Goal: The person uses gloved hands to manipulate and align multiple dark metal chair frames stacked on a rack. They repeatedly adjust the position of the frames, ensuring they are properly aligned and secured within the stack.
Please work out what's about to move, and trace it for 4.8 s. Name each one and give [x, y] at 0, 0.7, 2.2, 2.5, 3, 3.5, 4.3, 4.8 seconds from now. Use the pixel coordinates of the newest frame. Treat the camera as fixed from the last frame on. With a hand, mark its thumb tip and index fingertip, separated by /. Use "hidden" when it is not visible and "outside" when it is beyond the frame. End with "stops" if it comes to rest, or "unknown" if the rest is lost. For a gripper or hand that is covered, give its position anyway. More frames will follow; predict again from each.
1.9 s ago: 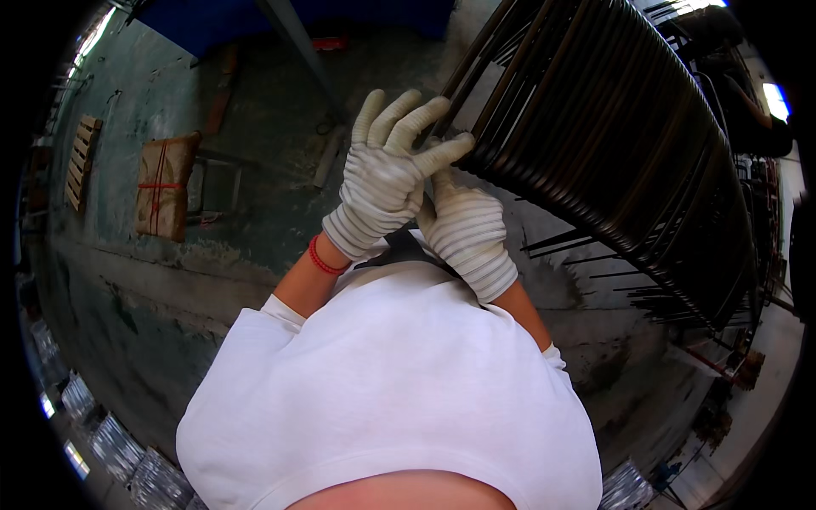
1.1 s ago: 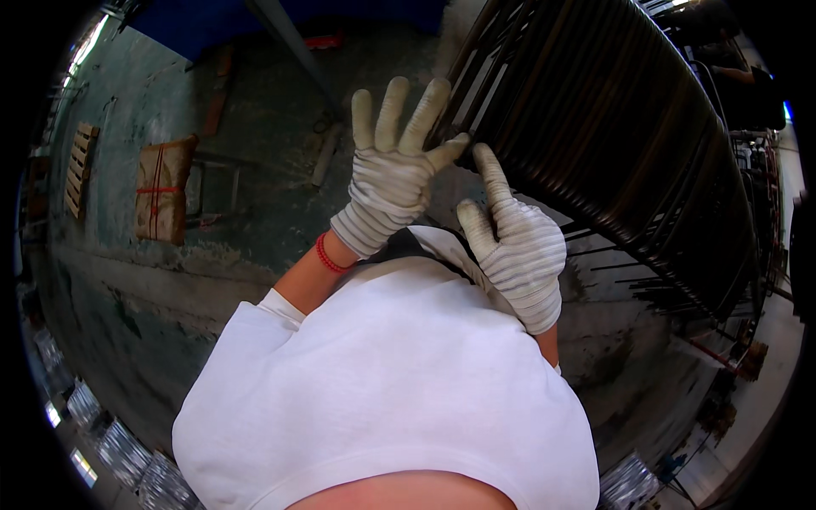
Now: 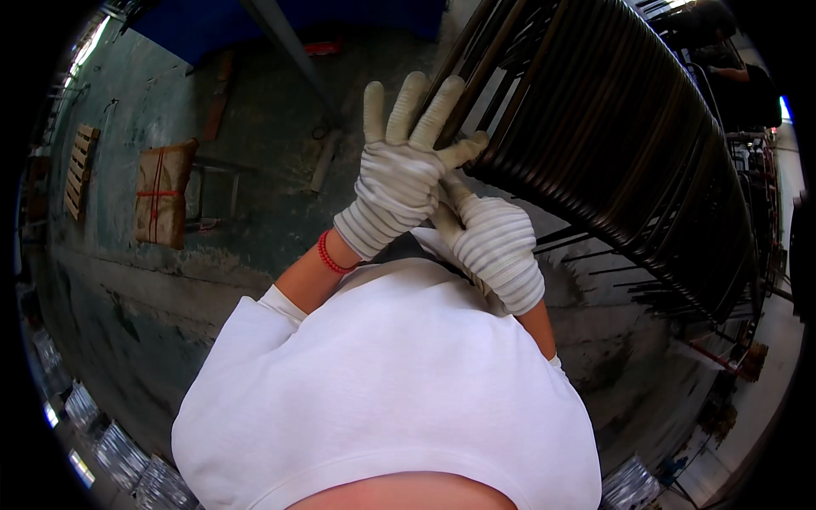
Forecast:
bunch of dark metal chair frames: [578, 89] [577, 96] [576, 104] [574, 105] [571, 104] [576, 107] stops
left hand: [440, 154]/[480, 138] [429, 156]/[474, 142] [461, 168]/[486, 158] [473, 171]/[519, 157] [482, 177]/[505, 163] [468, 172]/[505, 164] [486, 180]/[528, 167] [483, 177]/[525, 164]
right hand: [435, 207]/[452, 187] [461, 200]/[491, 139] [487, 201]/[502, 156] [463, 204]/[482, 183] [468, 204]/[483, 188] [506, 204]/[519, 167] [497, 207]/[502, 188] [522, 207]/[538, 172]

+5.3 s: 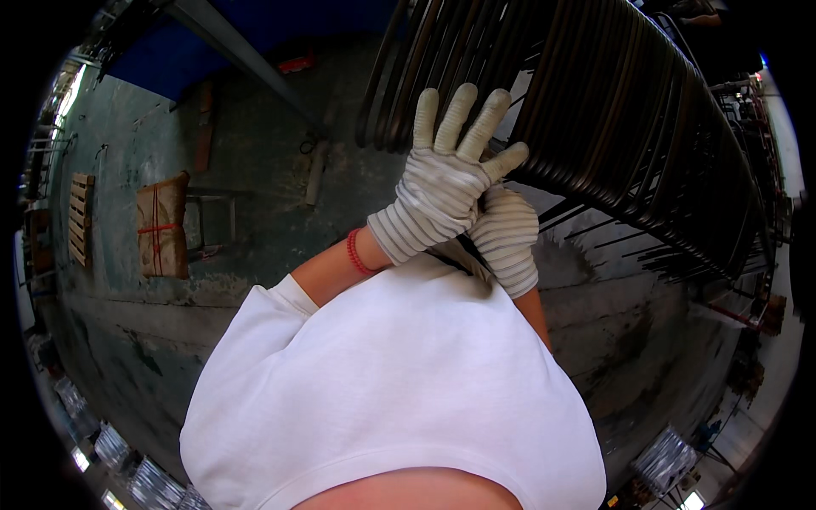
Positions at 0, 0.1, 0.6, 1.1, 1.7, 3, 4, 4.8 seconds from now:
left hand: [478, 167]/[521, 152] [481, 169]/[525, 153] [475, 163]/[512, 151] [463, 162]/[504, 148] [495, 173]/[532, 160] [511, 179]/[543, 163] [481, 172]/[531, 158] [506, 171]/[550, 161]
right hand: [457, 203]/[484, 200] [457, 203]/[483, 201] [481, 199]/[493, 174] [501, 185]/[516, 147] [476, 202]/[491, 202] [504, 200]/[520, 205] [526, 192]/[543, 160] [513, 193]/[522, 178]

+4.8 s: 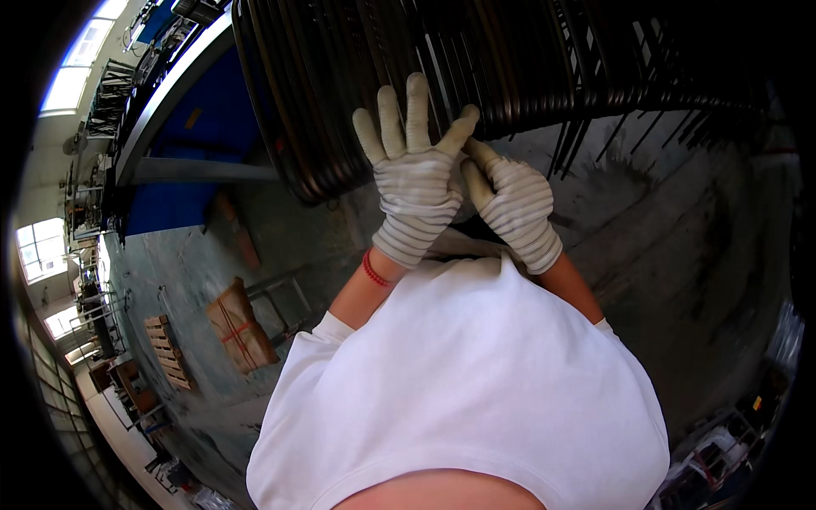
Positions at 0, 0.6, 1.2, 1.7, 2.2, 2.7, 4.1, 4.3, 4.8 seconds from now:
bunch of dark metal chair frames: [402, 54] [406, 51] [407, 50] [406, 49] [410, 48] [410, 50] [414, 51] [414, 49] [423, 48]
left hand: [444, 148]/[476, 111] [440, 152]/[464, 115] [457, 150]/[489, 112] [467, 146]/[488, 110] [451, 155]/[485, 117] [475, 143]/[507, 105] [485, 146]/[517, 103] [480, 141]/[513, 104] [487, 140]/[505, 107]
right hand: [468, 162]/[468, 143] [483, 153]/[475, 124] [464, 159]/[472, 131] [470, 162]/[477, 141] [493, 153]/[500, 106] [477, 157]/[476, 125] [488, 180]/[498, 144] [498, 177]/[500, 144] [538, 156]/[536, 107]

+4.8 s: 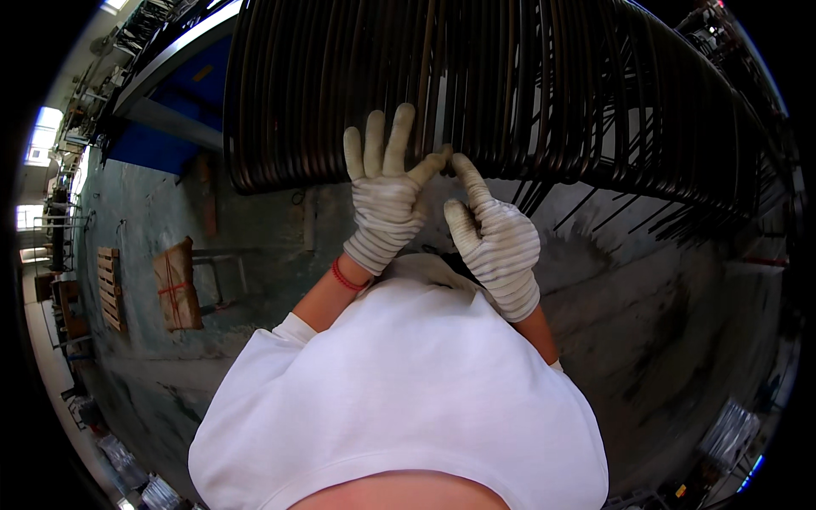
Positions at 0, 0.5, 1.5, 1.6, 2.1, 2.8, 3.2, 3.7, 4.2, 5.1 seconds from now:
left hand: [417, 177]/[443, 150] [415, 184]/[454, 153] [429, 178]/[459, 152] [429, 178]/[460, 153] [437, 173]/[482, 148] [455, 177]/[483, 152] [448, 174]/[491, 149] [463, 175]/[504, 155] [472, 176]/[500, 152] [480, 169]/[525, 150]
right hand: [453, 203]/[465, 157] [433, 200]/[458, 152] [464, 197]/[476, 153] [463, 196]/[476, 150] [449, 192]/[464, 158] [483, 194]/[493, 158] [469, 195]/[490, 154] [472, 200]/[486, 181] [504, 207]/[515, 170] [488, 193]/[507, 157]

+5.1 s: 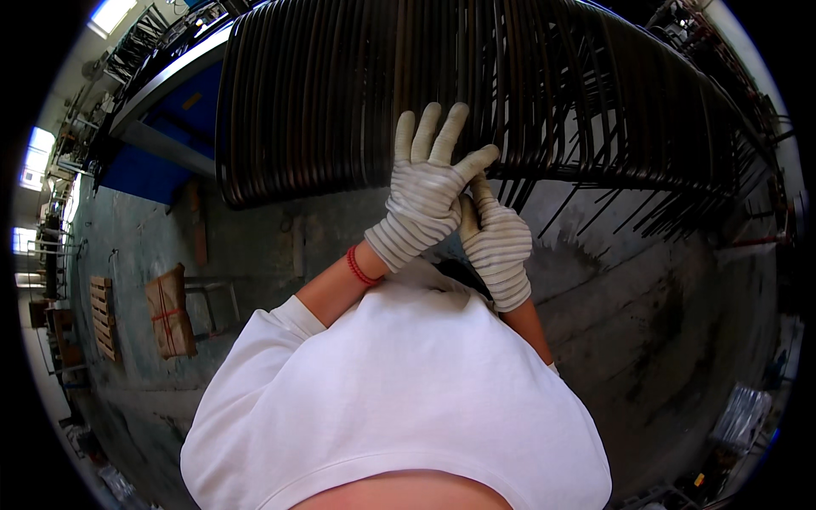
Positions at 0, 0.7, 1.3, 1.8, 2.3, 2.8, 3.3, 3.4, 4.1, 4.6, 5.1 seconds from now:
bunch of dark metal chair frames: [367, 89] [368, 90] [367, 89] [372, 83] [370, 83] [373, 81] [381, 73] [383, 72] [366, 74] [339, 84] [322, 79]
left hand: [453, 174]/[493, 151] [464, 164]/[510, 138] [453, 169]/[501, 140] [510, 170]/[517, 144] [511, 167]/[516, 144] [507, 166]/[514, 144] [534, 166]/[538, 141] [531, 166]/[534, 142] [513, 192]/[530, 157] [438, 193]/[455, 160] [396, 179]/[410, 151]
right hand: [463, 197]/[478, 161] [465, 206]/[474, 169] [487, 188]/[515, 145] [482, 193]/[490, 181] [488, 202]/[496, 197] [515, 188]/[529, 151] [501, 204]/[507, 209] [494, 202]/[498, 203] [542, 165]/[552, 148] [408, 136]/[451, 88] [319, 116]/[356, 46]

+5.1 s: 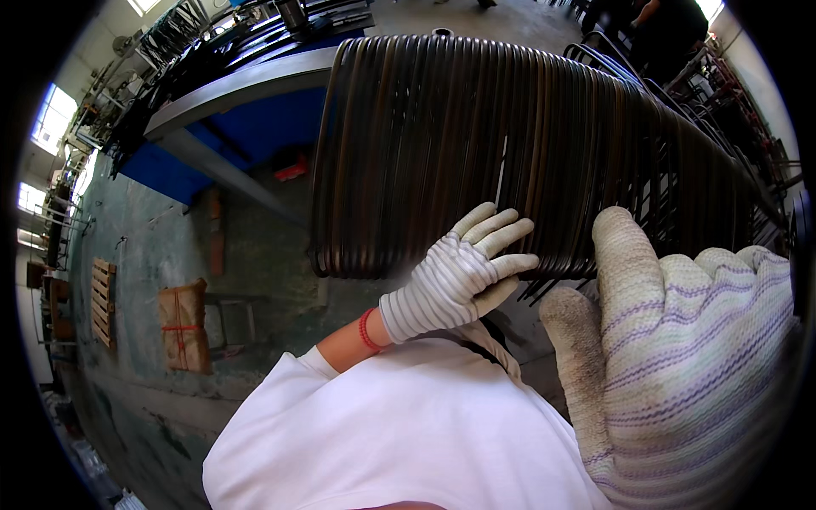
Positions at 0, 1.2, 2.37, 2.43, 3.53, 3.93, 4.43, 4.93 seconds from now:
bunch of dark metal chair frames: [446, 156] [523, 169] [501, 158] [500, 158] [508, 164] [479, 159] stops
left hand: [511, 280]/[529, 257] [556, 285]/[589, 273] [581, 276]/[589, 211] [582, 276]/[588, 210] [587, 265]/[588, 209] [537, 223]/[529, 163] [313, 107]/[322, 94] [342, 98]/[357, 97]
right hand: [569, 301]/[614, 249] [654, 280]/[669, 268] [584, 250]/[569, 235] [585, 249]/[570, 234] [604, 243]/[589, 223] [628, 200]/[616, 173] [624, 107]/[616, 100] [610, 111]/[609, 107]

